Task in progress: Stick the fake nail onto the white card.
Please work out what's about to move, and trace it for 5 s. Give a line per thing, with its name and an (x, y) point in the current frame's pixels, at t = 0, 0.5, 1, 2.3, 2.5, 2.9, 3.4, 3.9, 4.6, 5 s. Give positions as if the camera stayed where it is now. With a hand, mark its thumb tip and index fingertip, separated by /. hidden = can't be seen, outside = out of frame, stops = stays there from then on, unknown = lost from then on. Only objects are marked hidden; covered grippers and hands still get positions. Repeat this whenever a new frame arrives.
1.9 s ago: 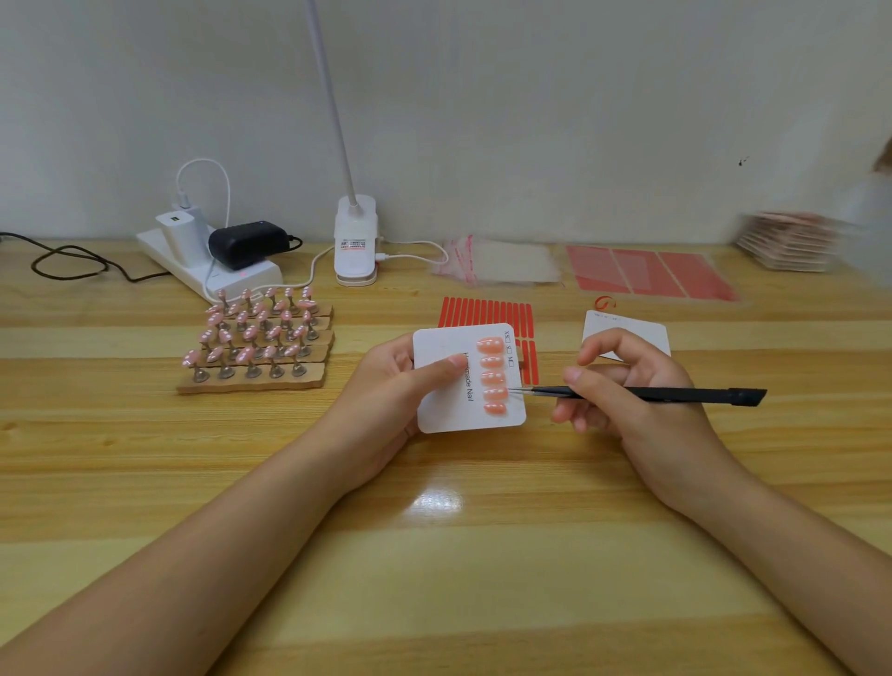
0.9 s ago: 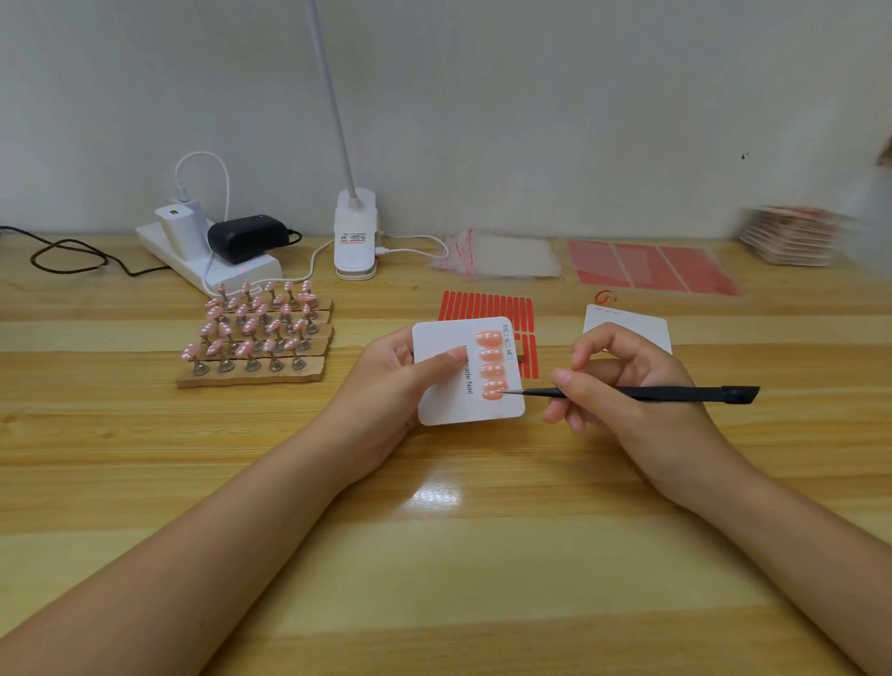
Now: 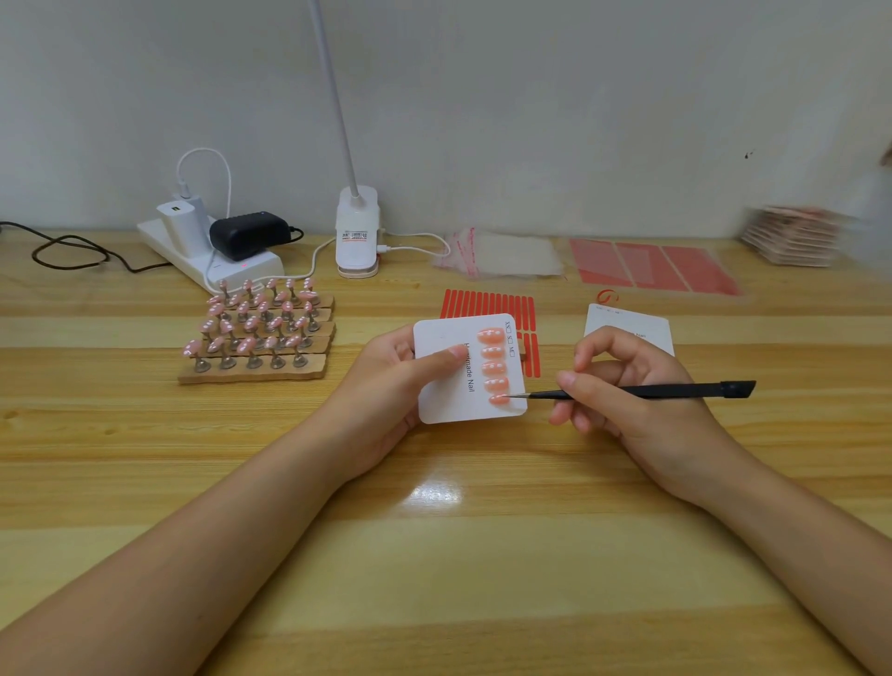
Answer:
white card with pink fake nails: (470, 368) (467, 363) (473, 367) (492, 388) (492, 393) (512, 421) (484, 389) (451, 428) (466, 416) (466, 416)
black tweezers: (634, 392) (687, 369) (599, 403) (617, 399) (619, 406) (622, 403) (609, 399) (598, 367) (608, 345) (752, 346)
wooden strip with five empty metal nail stands: hidden hidden hidden (474, 340) (474, 340) (474, 340) (474, 340) (474, 340) (503, 328) (650, 313)
left hand: (470, 351)/(482, 330) (466, 347)/(476, 325) (473, 347)/(483, 326) (489, 367)/(502, 342) (493, 375)/(506, 355) (492, 385)/(486, 401) (464, 376)/(455, 374) (445, 426)/(386, 455) (460, 393)/(450, 377) (481, 450)/(480, 390)
right hand: (561, 383)/(574, 374) (639, 298)/(591, 313) (497, 398)/(543, 373) (508, 373)/(554, 369) (508, 364)/(557, 370) (515, 369)/(562, 367) (528, 369)/(562, 363) (528, 361)/(569, 337) (537, 341)/(571, 318) (671, 330)/(726, 312)

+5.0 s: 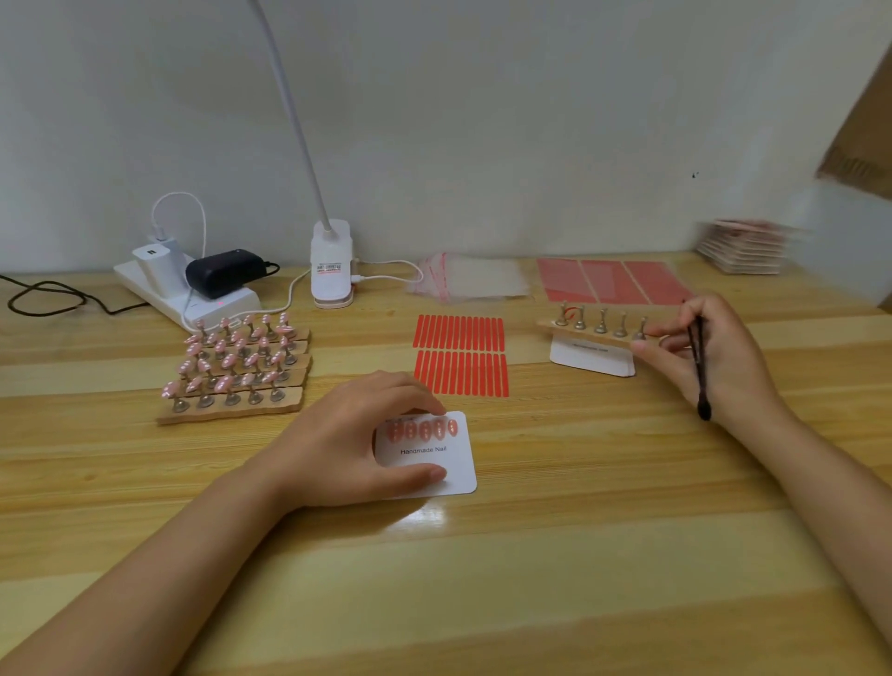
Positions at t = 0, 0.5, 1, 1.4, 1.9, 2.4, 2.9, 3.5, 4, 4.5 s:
white card with pink fake nails: (425, 453) (425, 453) (425, 453) (425, 453) (425, 453) (425, 453) (425, 453) (425, 453) (441, 430) (445, 421)
black tweezers: (698, 357) (687, 362) (713, 343) (475, 326) (478, 342) (481, 341) (520, 305) (541, 286) (540, 282) (553, 310)
wooden strip with five empty metal nail stands: (599, 333) (596, 349) (570, 352) stops
single red adhesive strip: hidden hidden hidden hidden hidden (409, 333) (437, 291) (451, 271) (460, 265) (441, 297)
left hand: (449, 472)/(449, 413) (458, 459)/(465, 398) (421, 396)/(423, 363) (420, 389)/(425, 367) (415, 387)/(424, 368) (413, 384)/(423, 370) (413, 386)/(424, 370) (414, 393)/(423, 356) (465, 455)/(467, 384) (418, 352)/(431, 349)
right hand: (628, 344)/(672, 327) (622, 363)/(657, 345) (663, 263)/(634, 285) (408, 315)/(426, 319) (420, 341)/(435, 341) (425, 330)/(441, 338) (482, 278)/(489, 291) (497, 253)/(505, 265) (495, 248)/(503, 262) (494, 279)/(504, 288)

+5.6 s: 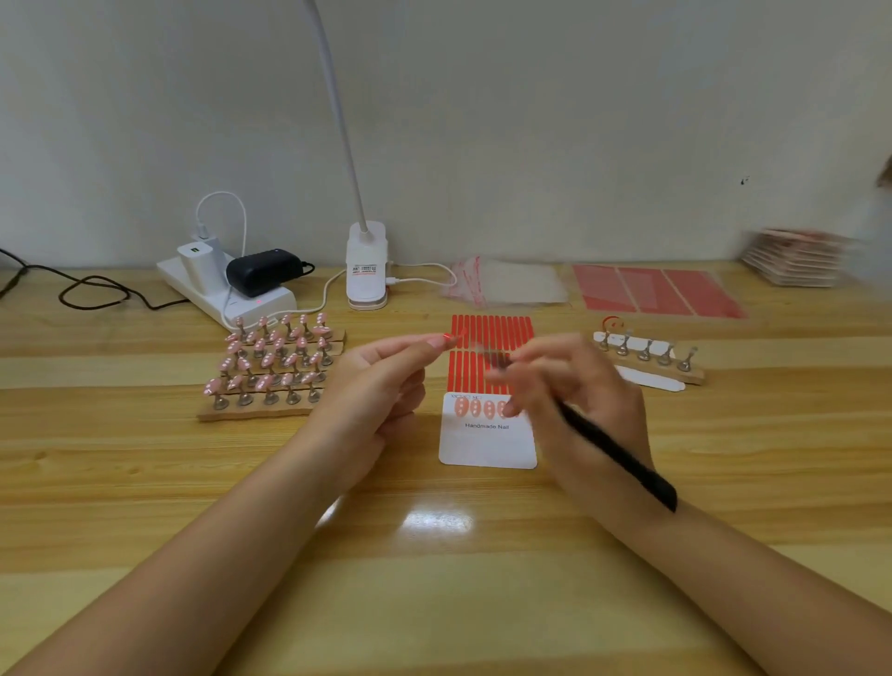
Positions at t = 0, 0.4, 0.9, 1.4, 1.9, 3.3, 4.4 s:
black tweezers: (578, 422) (595, 381) (593, 389) (576, 408) (564, 424) (548, 438) (548, 439)
single red adhesive strip: (457, 339) (483, 377) (497, 390) (484, 396) (478, 420) (477, 439) (481, 442)
left hand: (448, 342)/(465, 343) (483, 378)/(492, 387) (470, 385)/(474, 402) (459, 396)/(449, 410) (448, 419)/(449, 437) (459, 428)/(441, 445) (462, 433)/(441, 443)
right hand: (508, 355)/(500, 361) (525, 346)/(535, 368) (518, 357)/(551, 370) (508, 377)/(535, 389) (505, 405)/(529, 409) (506, 423)/(521, 426) (506, 426)/(522, 431)

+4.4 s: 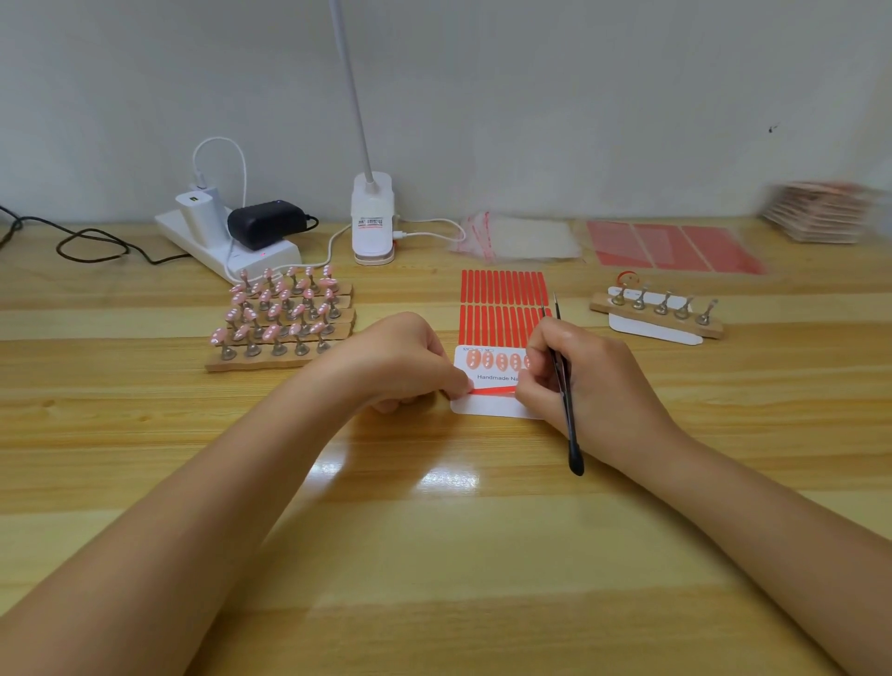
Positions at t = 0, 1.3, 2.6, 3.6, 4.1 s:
black tweezers: (564, 387) (564, 389) (595, 384) (588, 380) (600, 368)
single red adhesive strip: (495, 392) (503, 390) (512, 392) stops
left hand: (474, 385)/(454, 393) (491, 406)/(495, 385) (488, 407)/(497, 387) (477, 403)/(485, 397) (485, 411)/(486, 392)
right hand: (521, 376)/(539, 378) (523, 378)/(540, 383) (560, 375)/(573, 383) (532, 377)/(562, 376) (551, 355)/(553, 350)

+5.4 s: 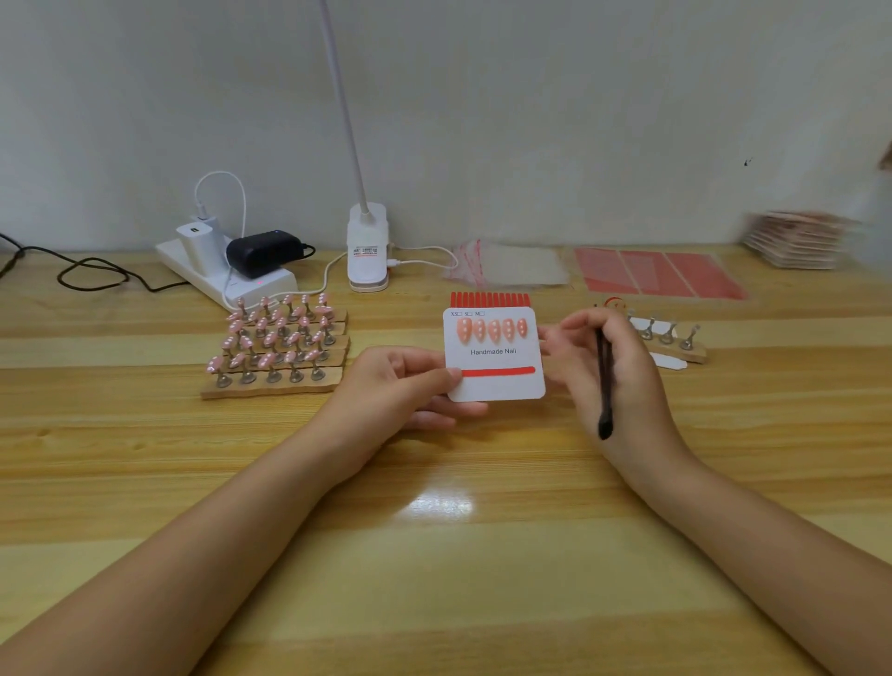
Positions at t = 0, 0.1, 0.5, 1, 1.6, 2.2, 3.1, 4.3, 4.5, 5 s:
black tweezers: (605, 371) (631, 366) (585, 421) (572, 430) (577, 422) (566, 433) (564, 440) (565, 440) (593, 421) (566, 439)
right hand: (545, 331)/(552, 332) (595, 296)/(566, 307) (491, 393)/(488, 370) (492, 402)/(485, 388) (499, 385)/(496, 383) (488, 401)/(488, 396) (493, 394)/(484, 393) (502, 397)/(499, 395) (525, 371)/(530, 373) (489, 399)/(500, 392)

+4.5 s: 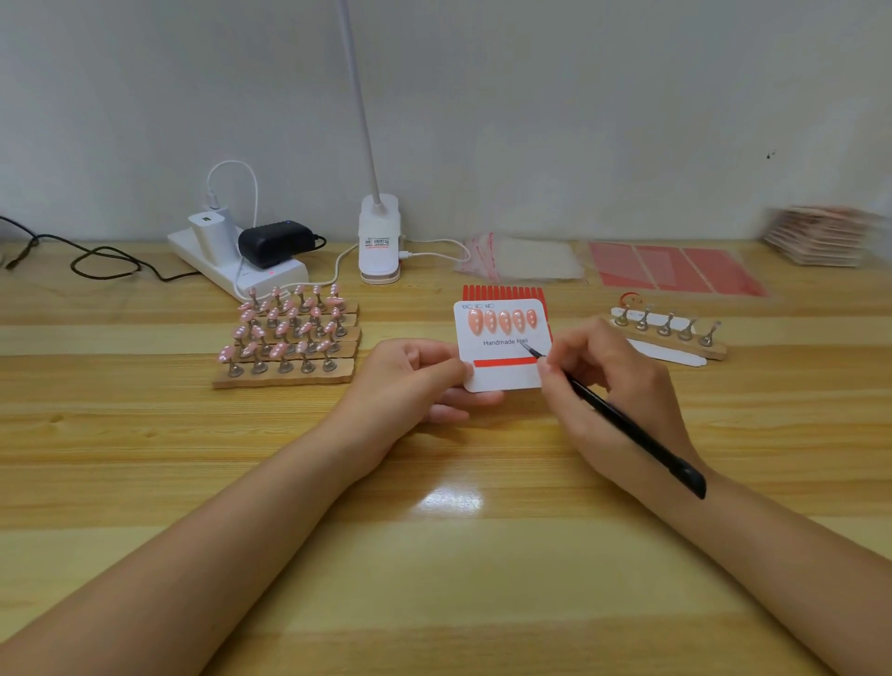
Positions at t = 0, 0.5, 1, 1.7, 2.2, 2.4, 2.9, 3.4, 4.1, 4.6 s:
white card with pink fake nails: (505, 344) (511, 345) (512, 344) (502, 336) (497, 334) (498, 338) (507, 356) (505, 361) (506, 362) (501, 377)
black tweezers: (613, 417) (585, 434) (583, 438) (623, 423) (671, 388) (689, 375) (756, 262) (694, 240) (694, 219) (652, 312)
single red adhesive strip: (506, 361) (508, 364) (509, 364) (525, 350) (577, 327) (626, 310) (690, 246) (657, 258) (588, 280) (588, 280)
left hand: (475, 370)/(495, 363) (480, 369)/(507, 361) (484, 368)/(508, 357) (473, 364)/(495, 347) (466, 358)/(487, 342) (465, 361)/(486, 342) (475, 366)/(497, 339) (475, 369)/(495, 332) (472, 370)/(493, 328) (460, 372)/(458, 318)
right hand: (542, 365)/(548, 366) (505, 393)/(516, 386) (510, 392)/(517, 389) (550, 367)/(562, 376) (597, 331)/(617, 342) (618, 319)/(637, 327) (677, 244)/(692, 238) (642, 254)/(651, 251) (659, 215)/(626, 249) (623, 231)/(558, 263)

